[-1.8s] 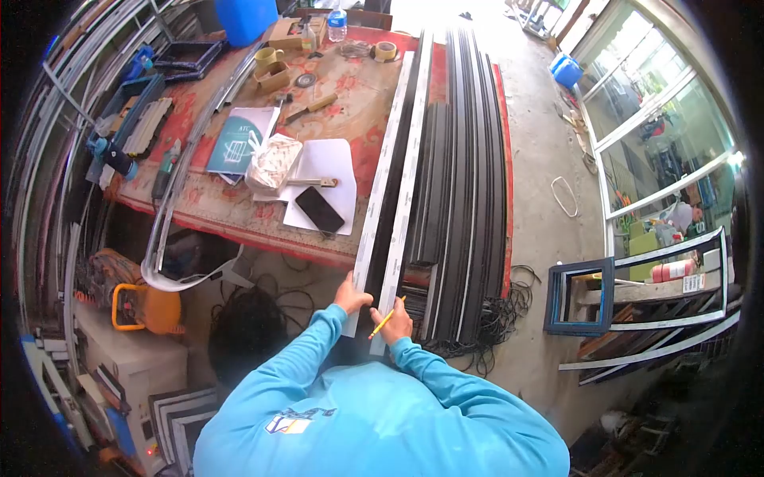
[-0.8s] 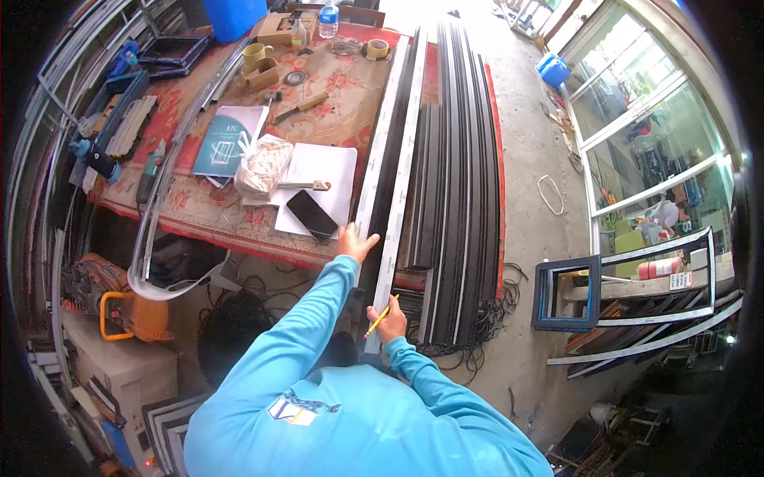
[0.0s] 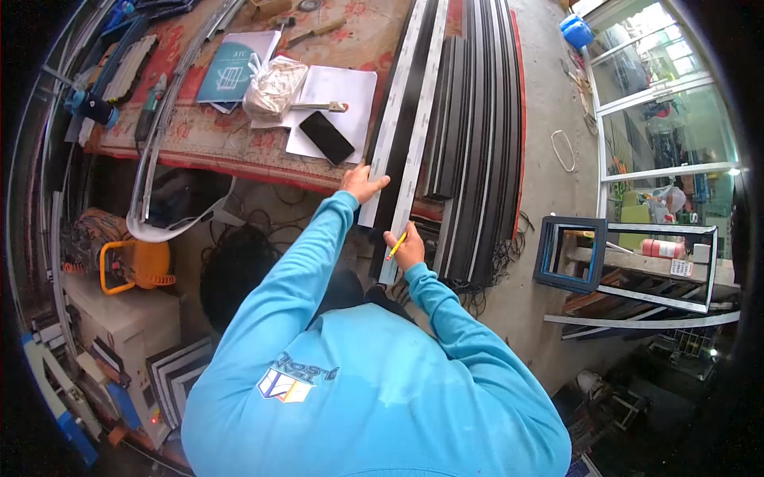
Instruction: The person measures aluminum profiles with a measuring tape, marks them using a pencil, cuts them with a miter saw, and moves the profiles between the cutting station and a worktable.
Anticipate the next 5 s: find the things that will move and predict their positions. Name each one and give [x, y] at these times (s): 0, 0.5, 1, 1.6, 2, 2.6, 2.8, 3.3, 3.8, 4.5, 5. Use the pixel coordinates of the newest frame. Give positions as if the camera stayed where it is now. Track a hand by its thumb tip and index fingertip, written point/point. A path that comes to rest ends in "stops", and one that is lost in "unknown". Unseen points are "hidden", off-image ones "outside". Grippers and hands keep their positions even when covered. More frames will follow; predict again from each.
shorter black aluminum profile with white film: [395, 95] [397, 97] [409, 81] [403, 83] [403, 83] [403, 83] [403, 83] [403, 83] [403, 83] hidden hidden
longer black aluminum profile with white film: [419, 129] [424, 120] [433, 104] [427, 109] [427, 109] [427, 109] [427, 109] [427, 109] [427, 109] hidden hidden
yellow pencil: [398, 244] [398, 284] hidden hidden hidden hidden hidden hidden [384, 368] hidden hidden
left hand: [387, 179]/[372, 173] [374, 237]/[360, 205] [380, 214]/[373, 193] [370, 208]/[349, 192] [325, 311]/[320, 324] [260, 173]/[250, 158] [251, 179]/[234, 150] [252, 184]/[238, 151] [340, 239]/[334, 228] [493, 374]/[484, 367] [501, 374]/[499, 374]
right hand: [387, 233]/[399, 223] [387, 277]/[406, 259] [392, 253]/[393, 250] [409, 283]/[403, 275] [423, 315]/[425, 310] [413, 334]/[415, 332] [397, 334]/[402, 330] [376, 349]/[380, 348] [384, 366]/[385, 370] [383, 410]/[377, 411] [415, 423]/[411, 420]

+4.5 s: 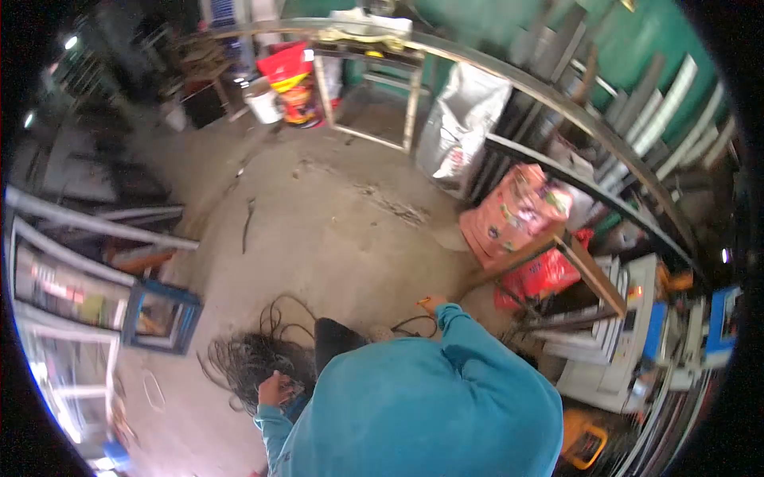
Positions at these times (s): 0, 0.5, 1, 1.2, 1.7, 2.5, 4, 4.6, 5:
yellow pencil: hidden hidden [406, 277] [415, 254] [452, 209] [499, 149] [578, 104] [495, 62] [418, 36]
long black aluminum profile with white film: [593, 190] [593, 190] [593, 190] [593, 190] [593, 190] [591, 182] [577, 102] [513, 67] [429, 44]
left hand: [279, 371]/[290, 380] [259, 294]/[262, 292] [329, 148]/[339, 147] [351, 14]/[404, 33] outside [455, 63]/[460, 71] [451, 34]/[462, 34] [391, 27]/[397, 18] [367, 25]/[366, 19]
right hand: [417, 306]/[422, 301] [386, 284]/[388, 286] [403, 272]/[400, 275] [412, 254]/[410, 260] [482, 164]/[478, 170] [498, 139]/[505, 159] [576, 90]/[579, 103] [492, 50]/[498, 60] [410, 29]/[410, 35]

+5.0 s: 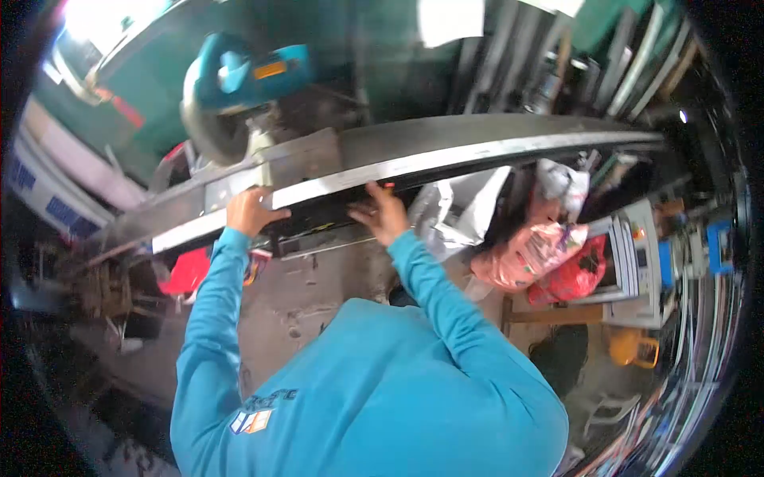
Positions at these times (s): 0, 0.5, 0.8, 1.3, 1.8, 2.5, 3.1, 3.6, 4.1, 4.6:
yellow pencil: [388, 186] [469, 153] [500, 135] [370, 155] [276, 219] [319, 225] [295, 233] [334, 218] [260, 220] [246, 225]
long black aluminum profile with white film: [400, 174] [358, 160] [324, 168] [277, 176] [252, 184] [289, 179] [226, 192] stops
yellow tape measure: hidden hidden hidden hidden hidden hidden [279, 224] [324, 217] [250, 227] [228, 231]
left hand: [287, 215]/[270, 194] [192, 216]/[181, 206] [227, 213]/[212, 190] [240, 201]/[233, 177] [158, 219]/[153, 205] [176, 218]/[169, 209] [269, 220]/[272, 219] [99, 253]/[105, 245] [180, 232]/[189, 235] [121, 250]/[126, 251]
right hand: [372, 185]/[368, 183] [461, 151]/[467, 130] [492, 143]/[491, 123] [373, 165]/[361, 144] [267, 216]/[271, 207] [318, 229]/[324, 213] [270, 232]/[282, 217] [318, 232]/[318, 216] [247, 241]/[252, 221] [233, 241]/[239, 222]

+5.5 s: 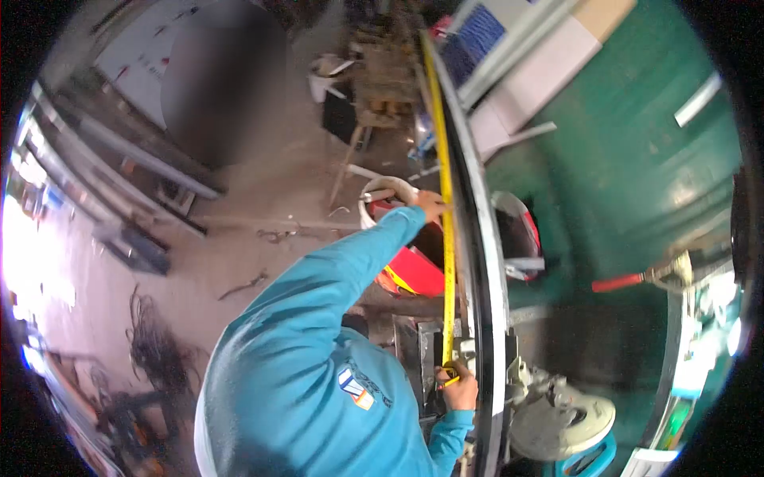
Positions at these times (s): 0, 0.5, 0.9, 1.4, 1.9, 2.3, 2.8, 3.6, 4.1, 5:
yellow pencil: [451, 382] hidden hidden hidden [486, 413] [480, 435] [491, 467] outside outside [477, 452]
yellow tape measure: [449, 373] hidden hidden hidden [487, 406] [492, 431] [499, 467] outside outside outside
left hand: [450, 210]/[445, 208] [352, 287]/[348, 287] [275, 322]/[273, 321] [299, 283]/[298, 280] [400, 305]/[403, 296] [471, 323]/[490, 309] [492, 322]/[506, 304] [500, 322]/[506, 307] unknown
right hand: [439, 370]/[449, 365] [444, 368]/[448, 355] [411, 344]/[413, 327] [427, 343]/[432, 327] [475, 405]/[494, 397] [480, 429]/[499, 424] [490, 464]/[504, 459] outside outside [494, 439]/[504, 438]

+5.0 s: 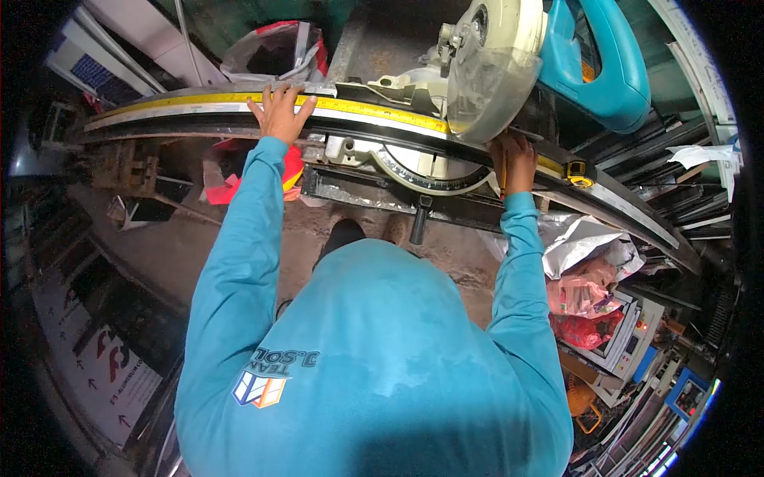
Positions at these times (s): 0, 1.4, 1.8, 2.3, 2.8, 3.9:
yellow pencil: [503, 175] [509, 168] [510, 168] [509, 168] [507, 169] [454, 143]
left hand: [313, 102]/[299, 89] [294, 91]/[289, 93] [294, 95]/[289, 97] [299, 97]/[290, 96] [376, 115]/[364, 105] [381, 114]/[369, 106]
right hand: [493, 147]/[499, 132] [504, 142]/[502, 134] [503, 141]/[503, 133] [509, 143]/[509, 133] [502, 146]/[508, 131] [440, 129]/[440, 125]

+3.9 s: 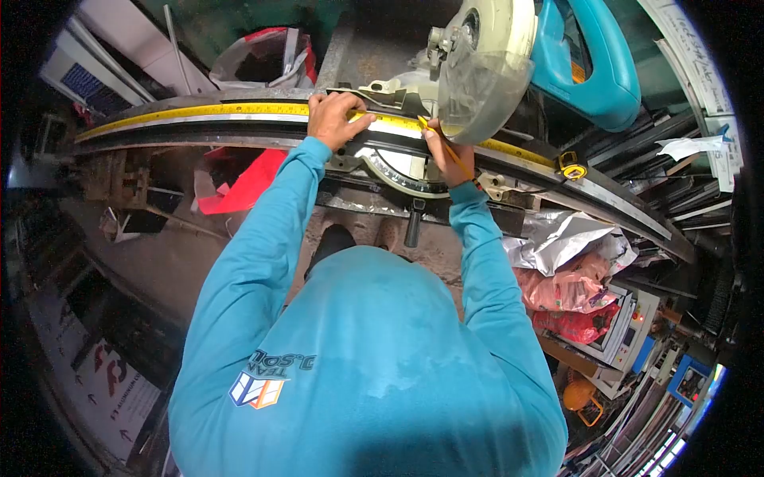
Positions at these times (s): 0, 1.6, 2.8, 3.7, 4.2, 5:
yellow pencil: [445, 145] [452, 149] [455, 152] [549, 192] [572, 163] [567, 173]
right hand: [432, 132]/[431, 129] [423, 138]/[422, 135] [423, 138]/[422, 135] [529, 144]/[527, 145] [560, 157]/[581, 154] [559, 160]/[579, 153]

